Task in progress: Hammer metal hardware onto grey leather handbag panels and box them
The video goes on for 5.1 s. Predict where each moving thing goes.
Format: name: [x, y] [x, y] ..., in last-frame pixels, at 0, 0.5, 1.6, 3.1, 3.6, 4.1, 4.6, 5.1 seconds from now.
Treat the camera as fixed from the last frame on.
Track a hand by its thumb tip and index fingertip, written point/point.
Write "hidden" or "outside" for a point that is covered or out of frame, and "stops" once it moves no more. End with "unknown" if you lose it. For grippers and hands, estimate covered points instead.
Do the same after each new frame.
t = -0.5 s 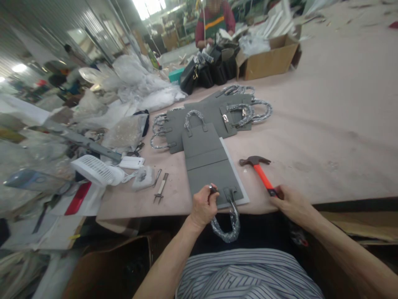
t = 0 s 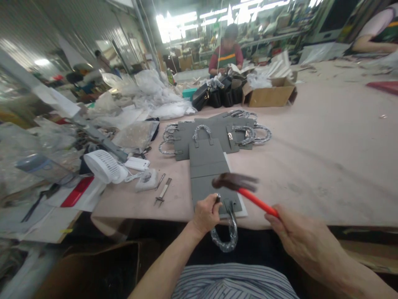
flat dark metal punch: [218, 199] [217, 200] [178, 181] [179, 195] stops
thin silver metal punch: [160, 180] [160, 180] [160, 180] hidden [183, 184] [210, 195] [211, 197] [213, 198]
left hand: [218, 203]/[221, 201] [218, 203]/[220, 201] [178, 188]/[177, 190] [167, 180]/[167, 178] [184, 179]/[183, 183] [211, 194]/[214, 195] [212, 195]/[215, 197] [215, 199]/[219, 200]
right hand: [270, 212]/[281, 224] [273, 218]/[286, 232] [226, 208]/[222, 193] [223, 206]/[220, 193] [224, 207]/[221, 194] [225, 208]/[221, 194] [225, 208]/[221, 194] [249, 195]/[250, 186]

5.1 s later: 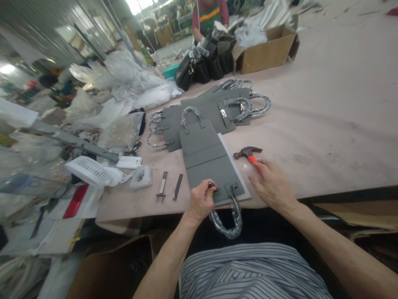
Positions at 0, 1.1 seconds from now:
claw hammer with red and black handle: [266, 179] [257, 190]
right hand: [251, 176]/[251, 166] [262, 194]/[275, 208]

